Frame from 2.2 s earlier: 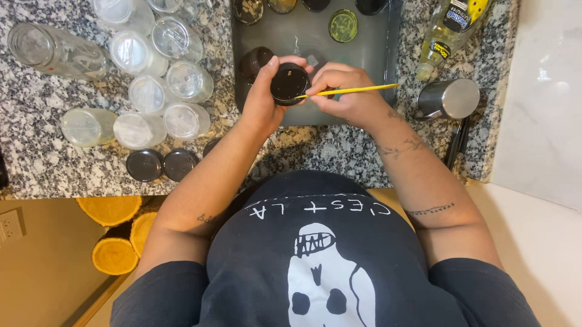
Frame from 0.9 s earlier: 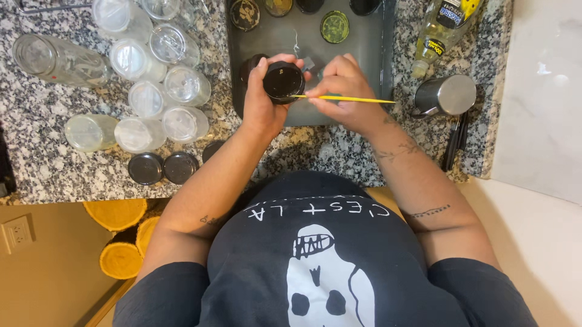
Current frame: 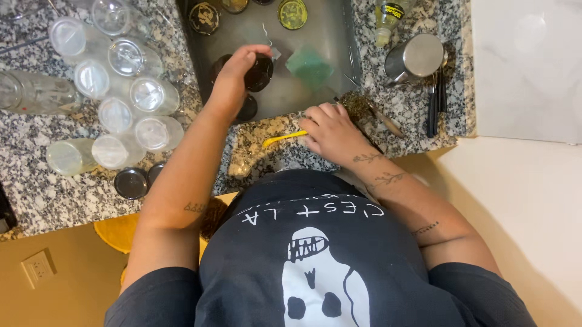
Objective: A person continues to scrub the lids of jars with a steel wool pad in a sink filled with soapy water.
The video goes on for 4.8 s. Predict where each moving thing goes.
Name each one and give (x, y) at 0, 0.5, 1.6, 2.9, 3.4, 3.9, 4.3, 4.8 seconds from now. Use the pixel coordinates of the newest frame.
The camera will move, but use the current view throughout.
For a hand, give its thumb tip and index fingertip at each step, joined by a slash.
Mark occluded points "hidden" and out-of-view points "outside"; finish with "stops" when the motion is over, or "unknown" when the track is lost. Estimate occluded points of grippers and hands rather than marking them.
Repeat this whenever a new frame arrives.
black jar lid: (257, 72) (259, 70) (246, 73) (241, 77) (237, 76) (233, 70) (231, 68) (227, 67)
metal palette knife with wooden handle: (385, 120) (381, 116) (280, 90) (277, 96) (266, 96) (261, 80) (255, 88) (249, 83)
left hand: (253, 56)/(270, 52) (241, 55)/(267, 49) (223, 53)/(256, 53) (213, 59)/(248, 55) (209, 59)/(243, 53) (201, 57)/(231, 40) (199, 62)/(223, 42) (195, 65)/(215, 42)
right hand: (305, 139)/(303, 127) (381, 123)/(381, 106) (312, 107)/(287, 92) (312, 108)/(290, 101) (299, 108)/(276, 98) (302, 109)/(275, 86) (288, 117)/(266, 95) (284, 115)/(257, 84)

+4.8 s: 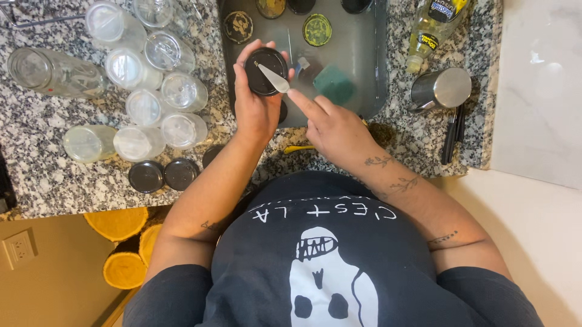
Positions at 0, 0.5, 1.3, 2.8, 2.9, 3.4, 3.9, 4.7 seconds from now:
black jar lid: (266, 71) (276, 81) (278, 84) hidden (283, 52) (291, 53) (287, 55) (284, 36)
metal palette knife with wooden handle: (287, 91) (291, 87) (290, 85) (303, 44) stops
green scouring sponge: (334, 84) (334, 84) (334, 84) (329, 85) (328, 89) (317, 46) (300, 36) (304, 18)
left hand: (236, 65)/(259, 45) (251, 66)/(278, 54) (256, 72)/(280, 58) (288, 43)/(289, 45) (272, 29)/(292, 37) (281, 37)/(291, 32) (273, 30)/(301, 27) (265, 21)/(291, 10)
right hand: (313, 125)/(292, 92) (317, 117)/(285, 92) (311, 116)/(288, 88) (326, 101)/(329, 74) (330, 102)/(333, 83) (320, 65)/(322, 36) (304, 69)/(285, 55) (302, 53)/(289, 27)

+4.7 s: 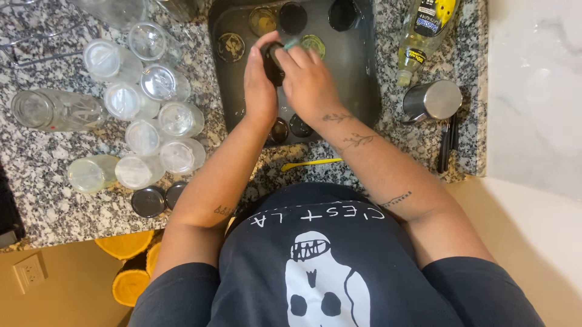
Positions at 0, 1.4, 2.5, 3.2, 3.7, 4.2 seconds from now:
black jar lid: (273, 63) (275, 84) (281, 88) (291, 91) (286, 101) (267, 103)
green scouring sponge: (291, 45) (336, 119) (323, 89) (309, 57) (321, 74) (318, 58)
left hand: (253, 51)/(278, 38) (279, 85)/(272, 69) (271, 93)/(265, 78) (281, 91)/(286, 73) (282, 100)/(289, 87) (269, 103)/(265, 87)
right hand: (292, 75)/(277, 53) (354, 127)/(327, 115) (329, 85)/(317, 59) (319, 43)/(309, 40) (309, 67)/(315, 62) (323, 63)/(311, 61)

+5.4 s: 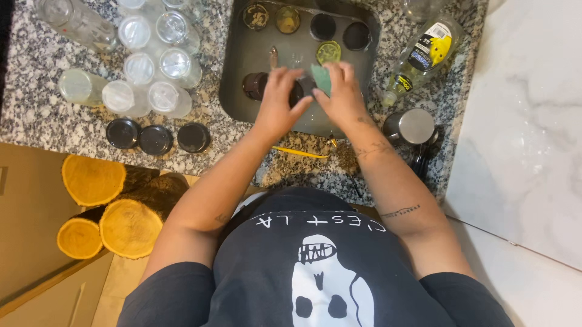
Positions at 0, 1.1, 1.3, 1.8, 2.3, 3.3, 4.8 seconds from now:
black jar lid: (291, 93) (89, 137) (91, 134) stops
green scouring sponge: (322, 78) (276, 98) (276, 100) (292, 101) (362, 113) (344, 121) (339, 124)
left hand: (312, 100)/(303, 72) (109, 139)/(70, 124) (109, 139)/(71, 120) (122, 143)/(124, 133) (229, 131)/(231, 128) (295, 111)/(297, 88) (295, 84)/(297, 82)
right hand: (316, 91)/(325, 66) (268, 111)/(275, 86) (267, 111)/(275, 88) (285, 107)/(299, 87) (373, 110)/(380, 103) (341, 126)/(342, 111) (335, 129)/(336, 115)

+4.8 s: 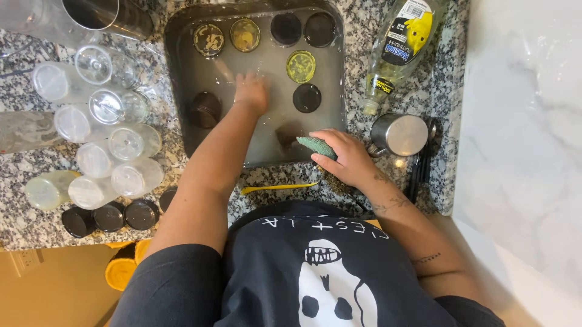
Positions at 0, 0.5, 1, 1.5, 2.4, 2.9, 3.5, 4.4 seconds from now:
metal palette knife with wooden handle: (224, 72) (224, 72) (224, 72) (224, 72) (224, 72) (224, 72) (220, 76) (278, 122)
green scouring sponge: (316, 146) (317, 146) (317, 146) (315, 142) (344, 155) (332, 149) hidden hidden
black jar lid with reddish label residue: hidden hidden hidden (261, 90) (240, 110) (226, 115) (217, 131) (253, 119)
left hand: (263, 94)/(266, 88) (267, 80)/(268, 88) (259, 100)/(256, 87) (249, 95)/(244, 89) (235, 119)/(233, 115) (228, 119)/(215, 106) (215, 131)/(203, 125) (252, 127)/(258, 111)
right hand: (312, 155)/(311, 134) (312, 154)/(310, 133) (312, 156)/(312, 135) (311, 155)/(310, 131) (344, 168)/(340, 146) (334, 173)/(329, 157) (231, 88)/(237, 80) (275, 124)/(276, 121)

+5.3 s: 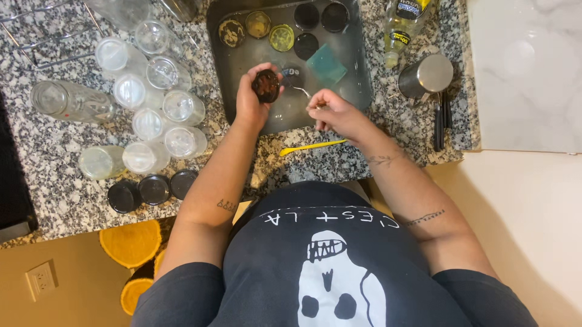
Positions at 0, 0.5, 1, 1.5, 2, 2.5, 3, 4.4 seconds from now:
metal palette knife with wooden handle: (309, 96) (294, 86) (301, 92) (309, 96) (301, 85) (286, 77) (288, 76) (288, 72)
black jar lid with reddish label residue: (266, 85) (270, 78) (267, 74) (263, 70) (260, 66) (269, 70) (268, 72) (274, 70)
left hand: (254, 72)/(268, 64) (251, 62)/(271, 60) (248, 63)/(256, 56) (264, 96)/(253, 87) (247, 42)/(264, 49) (255, 45)/(273, 50) (251, 48)/(270, 55) (256, 48)/(287, 57)
right hand: (313, 114)/(311, 108) (306, 105)/(297, 89) (309, 102)/(298, 91) (324, 109)/(316, 99) (317, 106)/(308, 90) (302, 99)/(292, 83) (304, 96)/(295, 82) (306, 91)/(289, 80)

